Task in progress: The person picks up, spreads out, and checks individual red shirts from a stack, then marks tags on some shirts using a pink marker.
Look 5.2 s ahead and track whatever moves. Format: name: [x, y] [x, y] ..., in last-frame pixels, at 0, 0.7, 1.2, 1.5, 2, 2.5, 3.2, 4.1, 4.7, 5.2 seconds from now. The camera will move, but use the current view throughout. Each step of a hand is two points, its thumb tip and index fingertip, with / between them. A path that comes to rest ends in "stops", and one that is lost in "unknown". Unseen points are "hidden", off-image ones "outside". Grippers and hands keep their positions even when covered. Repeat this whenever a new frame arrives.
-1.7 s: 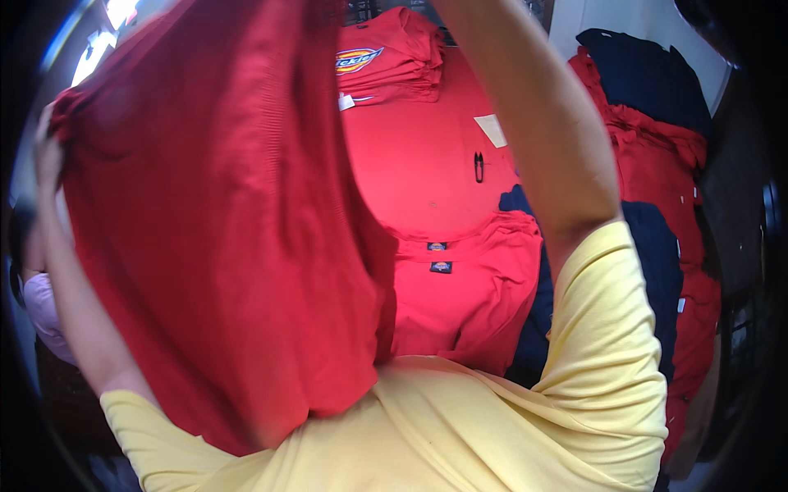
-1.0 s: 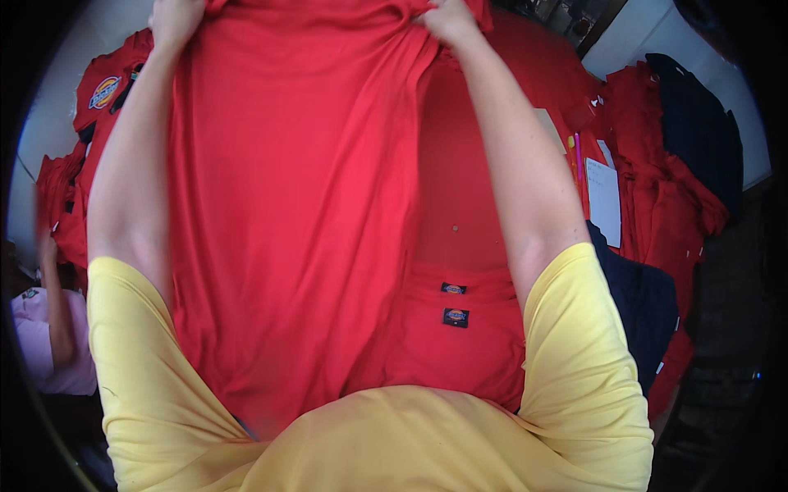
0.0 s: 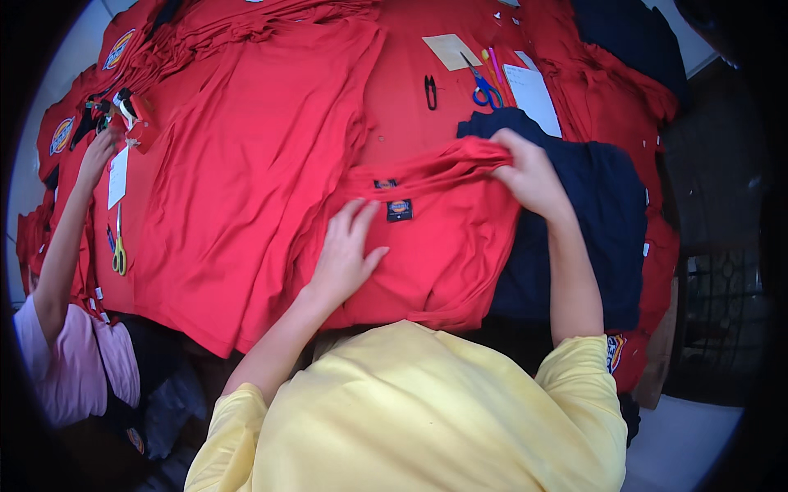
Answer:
bunch of red shirts: [419, 246] [483, 339] [322, 275] [283, 83] [208, 201] [119, 360] [210, 152] [297, 158] [307, 147] [284, 148]
left hand: [382, 249]/[375, 205] [140, 131]/[174, 84] outside/[87, 239] [407, 307]/[100, 201] [100, 212]/[100, 197] unknown

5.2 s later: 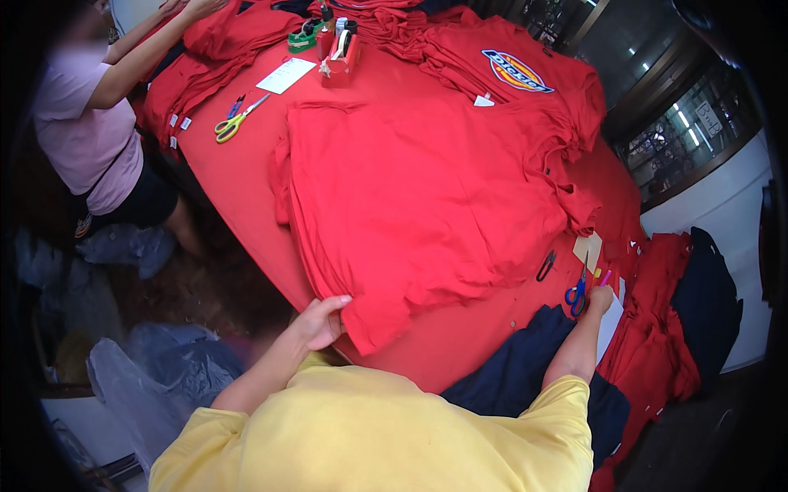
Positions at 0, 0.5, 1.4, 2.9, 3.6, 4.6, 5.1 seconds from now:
bunch of red shirts: [419, 203] [449, 194] [433, 219] [428, 216] [431, 224] stops
pink marker: [605, 280] [631, 272] [460, 270] [431, 233] [483, 276] [464, 285] [463, 291]
left hand: [343, 296]/[357, 287] [347, 185]/[379, 177] [346, 279]/[334, 237] [400, 218]/[402, 224] [389, 238]/[389, 225] [390, 257]/[392, 249] [388, 267]/[383, 251]
right hand: [599, 288]/[600, 291] [617, 253]/[614, 244] [441, 265]/[439, 252] [427, 218]/[418, 223] [506, 266]/[455, 244] [463, 285]/[457, 248] [448, 272]/[437, 262]

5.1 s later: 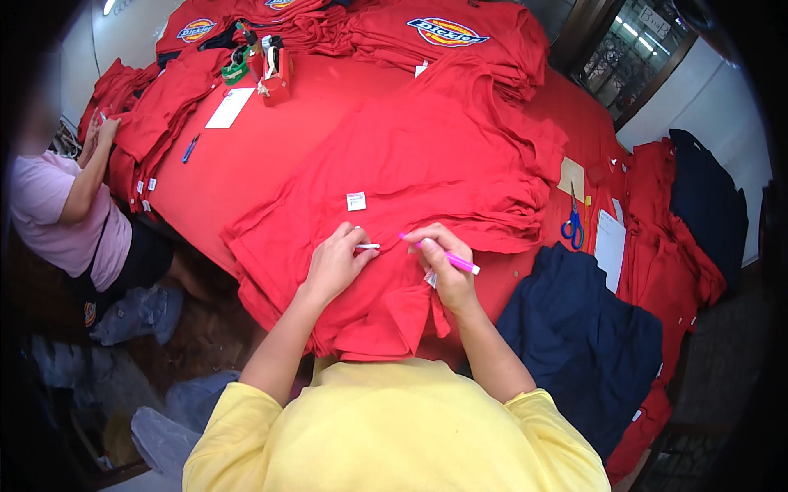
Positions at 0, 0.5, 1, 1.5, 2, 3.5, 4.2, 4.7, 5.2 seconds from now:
pink marker: [443, 255] [414, 264] [417, 269] [420, 265] [423, 264] [409, 269] [432, 263] [399, 270] [391, 267]
left hand: [372, 256]/[362, 242] [364, 254]/[355, 244] [371, 252]/[364, 249] [366, 250]/[367, 249] [355, 244]/[352, 233] [353, 253]/[343, 232] [345, 275]/[331, 263] [339, 254]/[339, 257] [356, 268]/[361, 270]
right hand: [425, 241]/[412, 236] [393, 254]/[384, 251] [395, 253]/[388, 254] [398, 249]/[394, 245] [410, 256]/[401, 238] [400, 262]/[388, 246] [421, 249]/[398, 260] [376, 261]/[371, 264] [374, 262]/[378, 242]

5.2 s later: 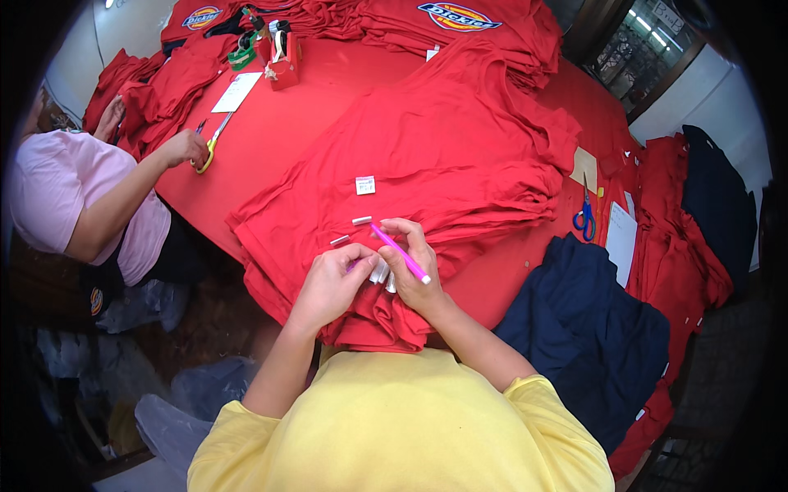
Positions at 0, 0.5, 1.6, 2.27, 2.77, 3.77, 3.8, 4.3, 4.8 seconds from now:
bunch of red shirts: [404, 189] [404, 188] [405, 188] [405, 187] [405, 190] [410, 210] [413, 211] [399, 209] [414, 214]
pink marker: [400, 252] [407, 259] [410, 252] [410, 252] [417, 246] [497, 331] [499, 335] [532, 354] [462, 322]
left hand: [364, 253]/[369, 255] [343, 238]/[340, 239] [362, 224]/[361, 226] [361, 198]/[359, 188] [370, 219]/[373, 219] [389, 318]/[399, 290] [388, 323]/[399, 294] [389, 359]/[413, 325] [300, 214]/[286, 205]
right hand: [382, 247]/[387, 226] [384, 251]/[380, 244] [391, 241]/[387, 234] [392, 247]/[397, 226] [400, 231]/[394, 225] [517, 345]/[485, 302] [517, 348]/[488, 304] [551, 362]/[537, 312] [446, 307]/[477, 297]

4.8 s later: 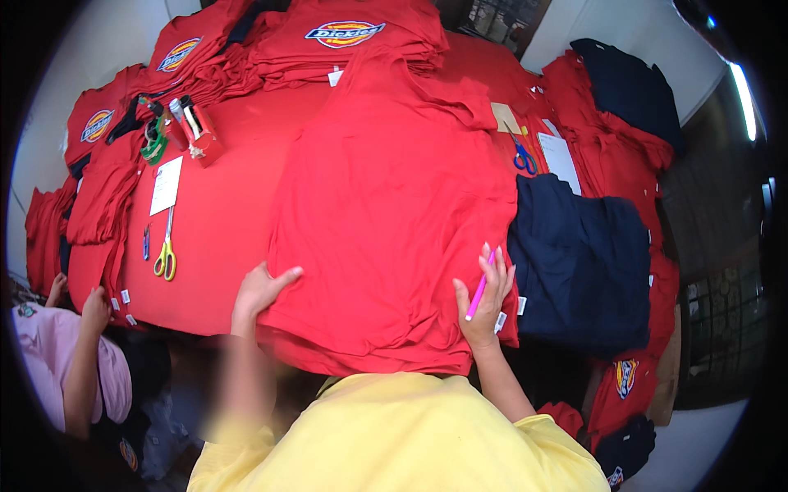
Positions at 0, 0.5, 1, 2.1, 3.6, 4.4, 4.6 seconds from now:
bunch of red shirts: [392, 221] [385, 201] [382, 209] [380, 220] [384, 169] [361, 181] [366, 189]
pink marker: [481, 284] [456, 249] [454, 283] [372, 268] [292, 118] [346, 263] [376, 276]
left hand: [294, 270]/[271, 269] [291, 208]/[283, 193] [262, 238]/[246, 216] [363, 281]/[352, 234] [304, 133]/[290, 129] [375, 310]/[360, 262] [398, 314]/[378, 275]
right hand: [462, 281]/[484, 259] [433, 246]/[460, 223] [434, 275]/[458, 252] [357, 277]/[369, 273] unknown

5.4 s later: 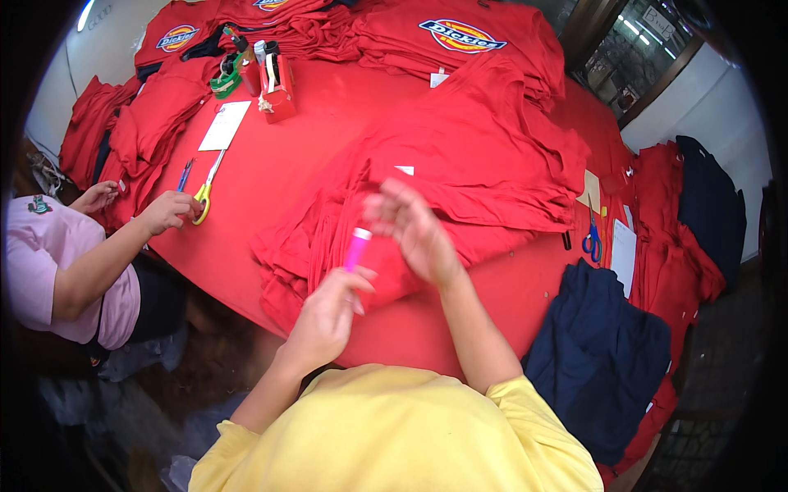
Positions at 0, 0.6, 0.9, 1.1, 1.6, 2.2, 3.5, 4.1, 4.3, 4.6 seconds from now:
bunch of red shirts: [425, 191] [443, 185] [444, 191] [440, 195] [441, 230] [442, 222] [433, 214] [432, 216] [429, 220] [420, 232]
pink marker: [353, 256] [475, 230] [455, 208] [470, 218] [553, 316] [477, 308] [544, 274] [447, 272] [469, 268] [521, 246]
left hand: [345, 299]/[362, 290] [392, 168]/[395, 177] [397, 175]/[401, 192] [400, 203]/[398, 207] [390, 345]/[404, 324] [408, 220]/[414, 217] [411, 265]/[419, 255] [411, 251]/[418, 239] [422, 253]/[432, 243] [460, 238]/[467, 236]
right hand: [420, 220]/[390, 190] [464, 213]/[461, 188] [437, 201]/[440, 186] [450, 193]/[444, 200] [520, 319]/[519, 326] [460, 307]/[459, 297] [549, 262]/[531, 258] [442, 256]/[441, 252] [467, 256]/[473, 239] [525, 233]/[525, 209]

